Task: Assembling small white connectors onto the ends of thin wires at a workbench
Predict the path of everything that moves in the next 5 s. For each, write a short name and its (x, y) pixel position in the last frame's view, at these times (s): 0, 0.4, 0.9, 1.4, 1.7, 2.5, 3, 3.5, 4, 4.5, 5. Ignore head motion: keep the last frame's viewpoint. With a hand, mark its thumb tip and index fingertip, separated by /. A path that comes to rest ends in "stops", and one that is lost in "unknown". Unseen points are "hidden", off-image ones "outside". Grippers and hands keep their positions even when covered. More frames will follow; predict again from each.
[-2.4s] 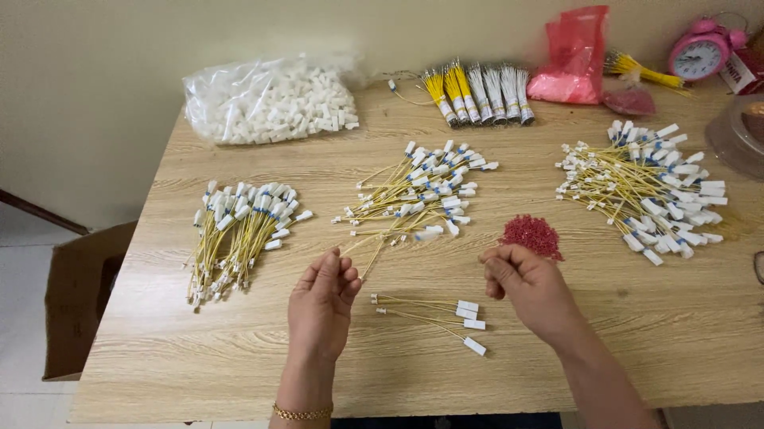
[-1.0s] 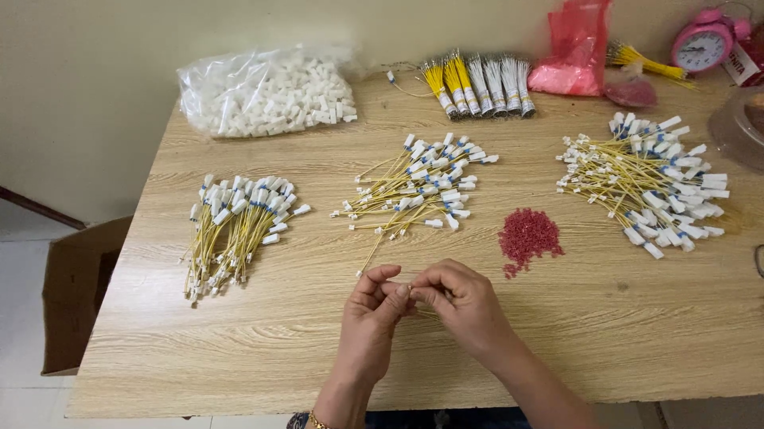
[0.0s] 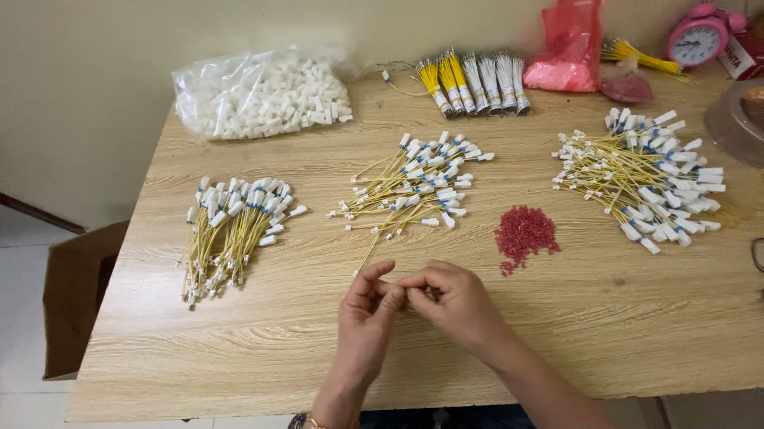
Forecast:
yellow wire with white connector: (407, 223) (407, 223) (407, 223) (402, 232) (409, 244) (414, 245) (402, 242) (420, 275) (429, 280) (404, 296) (403, 298)
left hand: (402, 291)/(393, 267) (372, 237)/(372, 225) (374, 227)/(375, 220) (375, 262)/(377, 256) (384, 270)/(387, 261) (394, 276)/(394, 268) (374, 281)/(375, 270) (388, 293)/(391, 284) (392, 296)/(383, 278) stops
right hand: (410, 291)/(400, 288) (409, 299)/(393, 286) (522, 282)/(513, 272) (514, 289)/(510, 279) (497, 283)/(499, 283) (506, 278)/(508, 282) (482, 284)/(479, 270) (432, 294)/(428, 284) (413, 293)/(407, 286) (405, 297)/(397, 294) (402, 298)/(399, 299)

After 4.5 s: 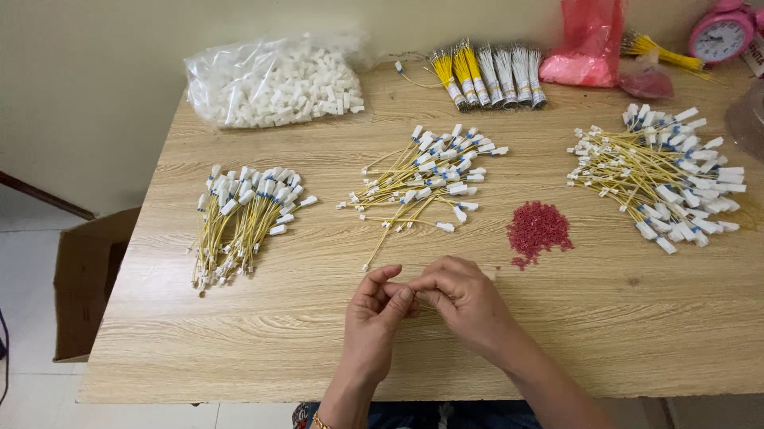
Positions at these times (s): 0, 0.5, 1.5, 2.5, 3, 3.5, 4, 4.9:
yellow wire with white connector: (417, 290) (415, 292) (419, 296) (432, 295) (432, 295) (432, 295) (432, 295) hidden
yellow wire with white connector: (387, 234) (387, 234) (387, 234) (387, 234) (391, 232) (388, 220) (397, 236) (411, 274)
left hand: (409, 291)/(399, 271) (409, 293)/(399, 271) (415, 300)/(405, 270) (379, 280)/(378, 275) (361, 270)/(357, 271) (353, 251)/(355, 244) (357, 240)/(354, 238) (398, 266)/(388, 250)
right hand: (419, 290)/(410, 287) (416, 291)/(413, 292) (427, 301)/(421, 297) (475, 289)/(465, 275) (504, 274)/(502, 265) (505, 271)/(502, 272) (473, 274)/(463, 265) (407, 270)/(403, 261)

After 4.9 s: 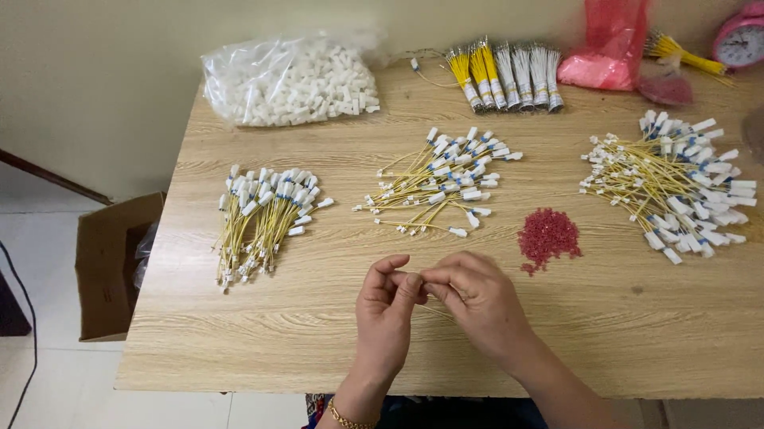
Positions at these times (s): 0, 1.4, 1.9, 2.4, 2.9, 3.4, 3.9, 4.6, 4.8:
yellow wire with white connector: (424, 225) (424, 225) (424, 225) (424, 225) (420, 225) (414, 226) (436, 248) (436, 278) (438, 281)
left hand: (415, 279)/(407, 262) (428, 290)/(428, 275) (385, 232)/(382, 222) (382, 227)/(377, 221) (383, 238)/(377, 231) (378, 239)/(375, 237) (399, 258)/(407, 254) (430, 278)/(422, 255) (431, 282)/(425, 256)
right hand: (425, 284)/(421, 276) (436, 293)/(424, 290) (442, 286)/(428, 272) (540, 283)/(536, 274) (522, 287)/(521, 279) (519, 278)/(526, 275) (468, 288)/(463, 278) (439, 281)/(433, 277) (439, 285)/(443, 283)

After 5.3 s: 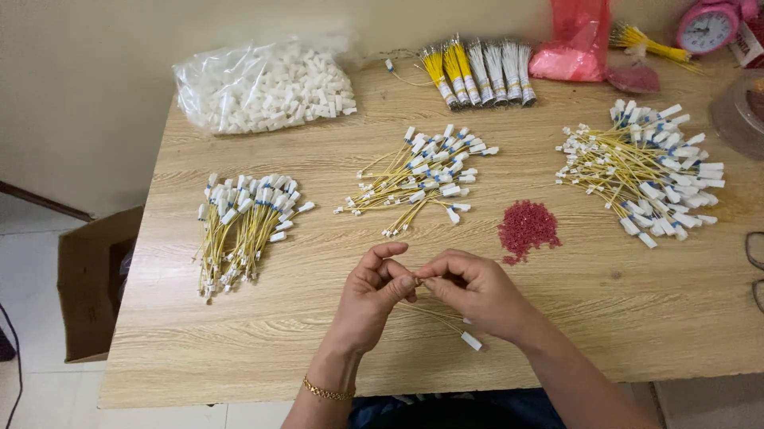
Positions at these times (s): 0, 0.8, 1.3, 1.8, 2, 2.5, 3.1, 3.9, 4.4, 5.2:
yellow wire with white connector: hidden hidden hidden hidden hidden (402, 212) (403, 212) (388, 218) (404, 224) (421, 273)
left hand: (412, 280)/(406, 249) (386, 282)/(388, 279) (384, 251)/(383, 241) (399, 237)/(389, 228) (395, 241)/(384, 232) (380, 235)/(377, 237) (374, 230)/(384, 229) (364, 240)/(365, 239) (381, 254)/(379, 244) (412, 277)/(404, 258)
right hand: (429, 284)/(419, 278) (518, 266)/(509, 260) (522, 279)/(514, 269) (504, 269)/(511, 267) (506, 279)/(510, 272) (485, 288)/(485, 273) (478, 290)/(474, 281) (470, 293)/(467, 283) (445, 285)/(442, 275) (426, 272)/(417, 264)

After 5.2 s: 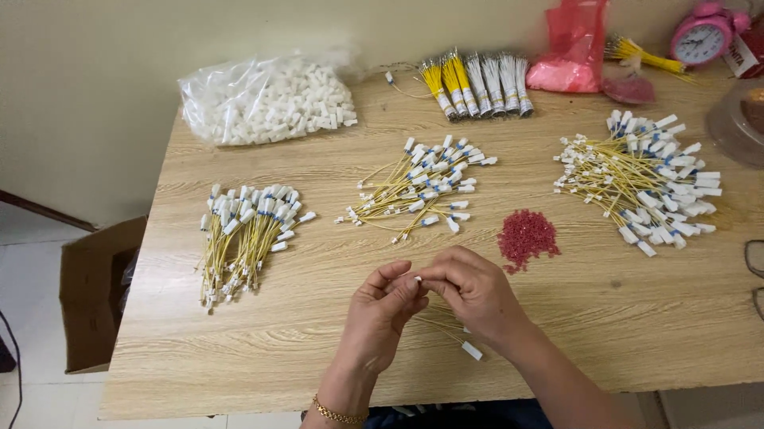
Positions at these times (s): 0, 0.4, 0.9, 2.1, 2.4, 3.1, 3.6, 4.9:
yellow wire with white connector: hidden hidden hidden (395, 212) (395, 211) (423, 267) (419, 284) (408, 286)
left hand: (413, 286)/(406, 267) (411, 286)/(405, 269) (410, 285)/(404, 265) (362, 223)/(366, 213) (360, 226)/(360, 221) (392, 274)/(393, 266) (395, 273)/(399, 268) (399, 282)/(393, 265)
right hand: (427, 281)/(419, 273) (423, 287)/(425, 284) (428, 287)/(419, 281) (498, 283)/(484, 275) (508, 280)/(505, 272) (500, 279)/(501, 277) (439, 285)/(431, 280) (413, 286)/(402, 282)

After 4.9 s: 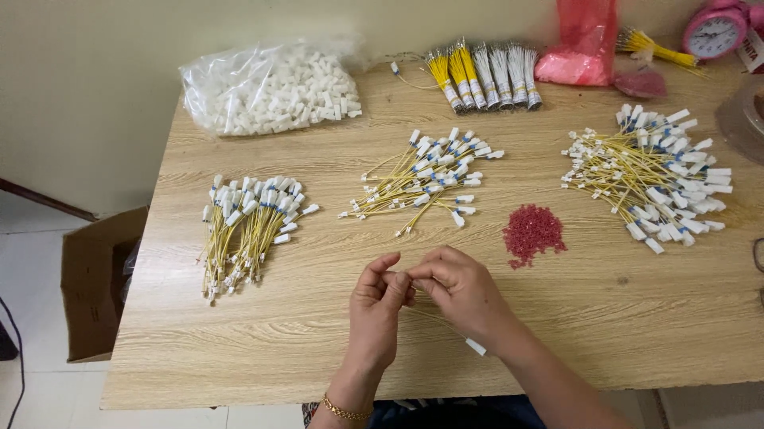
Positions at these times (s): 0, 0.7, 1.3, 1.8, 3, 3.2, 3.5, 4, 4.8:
yellow wire with white connector: (414, 280) (418, 281) (423, 281) (430, 284) (430, 284) (430, 284) (430, 284) hidden hidden
yellow wire with white connector: hidden hidden hidden (388, 204) (412, 232) (416, 232) (429, 242) (443, 256) (424, 281)
left hand: (403, 275)/(398, 258) (407, 275)/(401, 254) (413, 276)/(414, 254) (355, 218)/(353, 213) (379, 257)/(378, 250) (389, 262)/(390, 252) (396, 264)/(394, 255) (410, 274)/(412, 265) (412, 280)/(401, 259)
right hand: (418, 280)/(407, 276) (417, 282)/(414, 280) (418, 279)/(412, 275) (511, 257)/(503, 245) (507, 272)/(502, 263) (496, 277)/(495, 271) (494, 269)/(501, 273) (450, 273)/(442, 260) (423, 279)/(415, 274)

